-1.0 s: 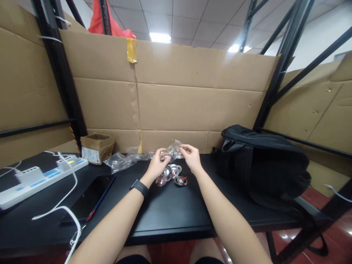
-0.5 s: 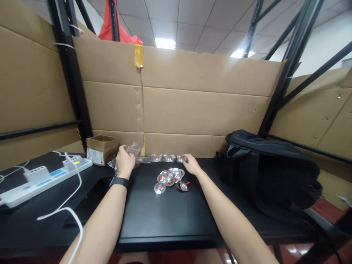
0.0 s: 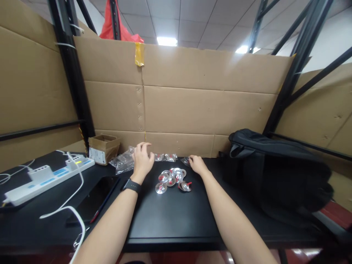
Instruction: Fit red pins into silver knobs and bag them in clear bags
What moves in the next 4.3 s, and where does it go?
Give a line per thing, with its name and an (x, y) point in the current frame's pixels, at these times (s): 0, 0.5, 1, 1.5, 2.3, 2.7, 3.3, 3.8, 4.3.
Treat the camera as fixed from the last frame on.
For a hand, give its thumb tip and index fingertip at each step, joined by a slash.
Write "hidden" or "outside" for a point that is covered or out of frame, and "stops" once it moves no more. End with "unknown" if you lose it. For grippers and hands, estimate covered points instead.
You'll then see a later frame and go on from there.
clear plastic bag: (186, 161) (174, 184) (171, 191) (176, 183) (130, 151) hidden hidden hidden hidden
clear plastic bag: (171, 157) (171, 157) (171, 157) (171, 157) (171, 157) (170, 156) (180, 157) (183, 160) (185, 161)
left hand: (151, 153)/(151, 145) (174, 166)/(176, 159) (176, 180)/(176, 176) (176, 169)/(178, 164) (130, 149)/(124, 142) (138, 149)/(135, 141) (156, 165)/(159, 160) (161, 165)/(164, 161) (158, 157)/(162, 151)
right hand: (190, 160)/(188, 159) (181, 155)/(180, 157) (182, 190)/(186, 184) (181, 171)/(180, 171) (179, 161)/(175, 157) (175, 160)/(172, 159) (184, 149)/(180, 151) (184, 151)/(181, 149) (184, 150)/(181, 147)

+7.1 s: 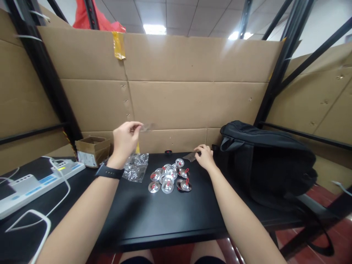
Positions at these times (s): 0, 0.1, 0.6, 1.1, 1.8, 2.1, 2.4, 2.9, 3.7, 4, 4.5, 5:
clear plastic bag: (146, 128) (145, 123) (139, 156) hidden hidden hidden hidden hidden hidden hidden hidden hidden
silver knob: (179, 163) (179, 163) (179, 163) (179, 163) (182, 160) (174, 158) (170, 162) (187, 160) hidden hidden (197, 165) hidden
silver knob: (168, 153) (168, 153) (168, 153) (168, 153) (168, 153) (168, 153) (168, 153) (168, 153) (167, 152) (156, 154) (164, 161) (198, 162)
red pin: hidden hidden hidden hidden hidden hidden (169, 160) (161, 162) (150, 168) hidden hidden hidden
red pin: hidden hidden hidden hidden hidden hidden hidden hidden hidden (157, 151) (164, 160) (150, 169)
left hand: (140, 128)/(142, 126) (138, 124)/(141, 122) (132, 156)/(135, 157) (136, 171)/(147, 163) (156, 159)/(161, 157) (173, 163)/(176, 159) (167, 161)/(169, 162) (160, 161)/(160, 162) (148, 165)/(150, 167) (154, 160)/(157, 155) (163, 161)/(165, 161) (147, 169)/(149, 170)
right hand: (197, 154)/(194, 152) (197, 154)/(194, 153) (194, 157)/(191, 156) (191, 161)/(187, 159) (184, 161)/(180, 156) (174, 158)/(173, 157) (170, 165)/(169, 159) (183, 167)/(183, 161) (170, 152)/(169, 151) (160, 153)/(162, 154) (162, 164)/(168, 163) (197, 170)/(197, 162)

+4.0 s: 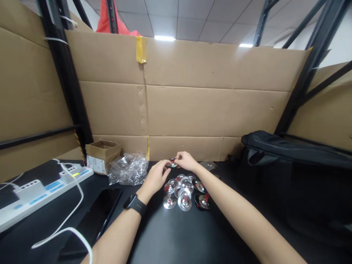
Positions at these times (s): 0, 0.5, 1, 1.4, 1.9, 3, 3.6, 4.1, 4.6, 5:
silver knob: (173, 163) (188, 174) (216, 175) (219, 177) (225, 182) hidden hidden hidden hidden hidden
silver knob: (200, 186) (200, 186) (200, 186) (200, 187) (185, 177) (213, 173) (219, 177) (227, 182) hidden hidden
silver knob: hidden hidden hidden hidden hidden (197, 185) (199, 177) (184, 172) (207, 171) (208, 172)
red pin: (172, 160) (184, 171) (164, 180) hidden hidden hidden hidden hidden hidden hidden
red pin: hidden hidden (204, 184) (203, 184) (184, 172) (164, 181) hidden hidden hidden hidden
red pin: hidden hidden hidden hidden hidden hidden hidden (183, 169) (165, 173) (164, 180)
left hand: (170, 169)/(173, 165) (182, 173)/(185, 172) (160, 179)/(162, 180) (172, 176)/(173, 177) (184, 174)/(183, 169) (163, 179)/(167, 179) (170, 174)/(173, 174) (182, 173)/(179, 170) (163, 174)/(165, 172) (164, 174)/(166, 173)
right hand: (174, 162)/(176, 162) (185, 177)/(189, 175) (215, 183)/(214, 174) (205, 188)/(204, 185) (186, 178)/(187, 176) (214, 181)/(211, 175) (199, 188)/(196, 175) (183, 179)/(187, 171) (205, 178)/(205, 168) (204, 174)/(202, 172)

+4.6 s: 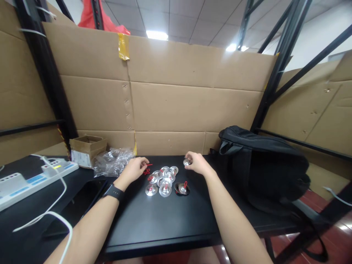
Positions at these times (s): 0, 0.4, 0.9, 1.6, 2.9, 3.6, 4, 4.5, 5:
silver knob: (188, 162) (189, 163) (198, 169) (198, 169) hidden hidden hidden hidden hidden
silver knob: (174, 170) (174, 170) (170, 164) (167, 164) (172, 156) (198, 168) stops
silver knob: hidden hidden hidden hidden hidden (156, 176) (156, 167) (163, 168) (164, 169)
red pin: hidden hidden (171, 162) (165, 163) (156, 160) hidden hidden hidden hidden
left hand: (147, 165)/(149, 164) (148, 165)/(150, 165) (162, 168)/(165, 168) (164, 166)/(165, 167) (154, 159)/(155, 160) (153, 179)/(154, 178) (153, 165)/(157, 163) (162, 165)/(164, 161) (164, 165)/(164, 163)
right hand: (186, 168)/(186, 159) (185, 165)/(184, 163) (173, 162)/(174, 163) (162, 170)/(163, 159) (174, 162)/(171, 156) (199, 172)/(197, 164) (167, 169)/(166, 161) (162, 171)/(162, 169) (162, 175)/(163, 171)

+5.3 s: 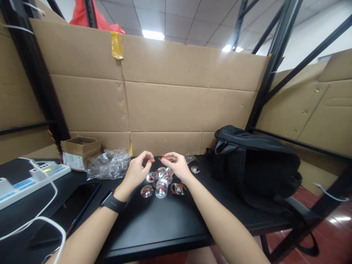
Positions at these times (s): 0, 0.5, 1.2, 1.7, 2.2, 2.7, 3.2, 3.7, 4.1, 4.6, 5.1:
silver knob: (167, 159) (162, 165) (194, 168) (195, 170) hidden hidden hidden hidden hidden hidden hidden
silver knob: hidden hidden (154, 175) (162, 168) (175, 161) (194, 169) (196, 170) (196, 170) (196, 170) hidden hidden
silver knob: hidden hidden hidden hidden (160, 173) (160, 172) (166, 169) (164, 158) (163, 162) (195, 169) (194, 168)
red pin: (163, 157) (159, 164) hidden hidden hidden hidden hidden hidden hidden hidden hidden
red pin: hidden hidden hidden hidden hidden hidden (163, 168) (165, 156) (159, 162) (145, 172) hidden
left hand: (153, 161)/(155, 159) (158, 167)/(160, 166) (152, 177)/(153, 179) (157, 167)/(158, 168) (148, 169)/(151, 168) (156, 173)/(160, 171) (160, 167)/(163, 167) (157, 161)/(157, 159) (159, 164)/(160, 163) (145, 170)/(147, 169) (153, 170)/(155, 170)
right hand: (161, 163)/(163, 158) (159, 168)/(162, 157) (193, 170)/(194, 163) (157, 177)/(157, 159) (168, 171)/(171, 162) (192, 172)/(193, 162) (159, 176)/(159, 170) (161, 165)/(163, 156) (159, 170)/(161, 157) (196, 175)/(194, 165) (193, 171)/(191, 170)

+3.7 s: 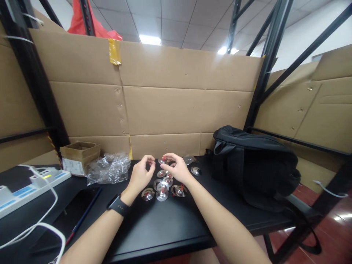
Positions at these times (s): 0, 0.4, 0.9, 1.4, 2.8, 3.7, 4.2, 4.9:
silver knob: (163, 161) (163, 164) (195, 170) (194, 169) (195, 171) hidden hidden hidden
silver knob: hidden hidden (162, 174) (162, 174) (164, 167) (195, 171) stops
silver knob: (162, 193) (162, 193) (162, 193) (162, 193) (162, 193) (162, 193) (161, 189) (164, 172)
red pin: (164, 158) (159, 164) (146, 175) hidden hidden hidden hidden hidden
red pin: hidden hidden hidden hidden hidden (163, 190) (163, 188) (166, 172)
left hand: (157, 164)/(157, 161) (159, 167)/(160, 166) (145, 172)/(147, 172) (153, 173)/(156, 173) (161, 165)/(162, 167) (158, 182)/(161, 182) (165, 195)/(168, 192) (159, 166)/(161, 167)
right hand: (161, 167)/(162, 158) (159, 172)/(161, 160) (197, 176)/(194, 166) (194, 172)/(191, 171) (159, 173)/(158, 163) (196, 176)/(193, 167) (180, 168)/(179, 162) (164, 180)/(162, 172)

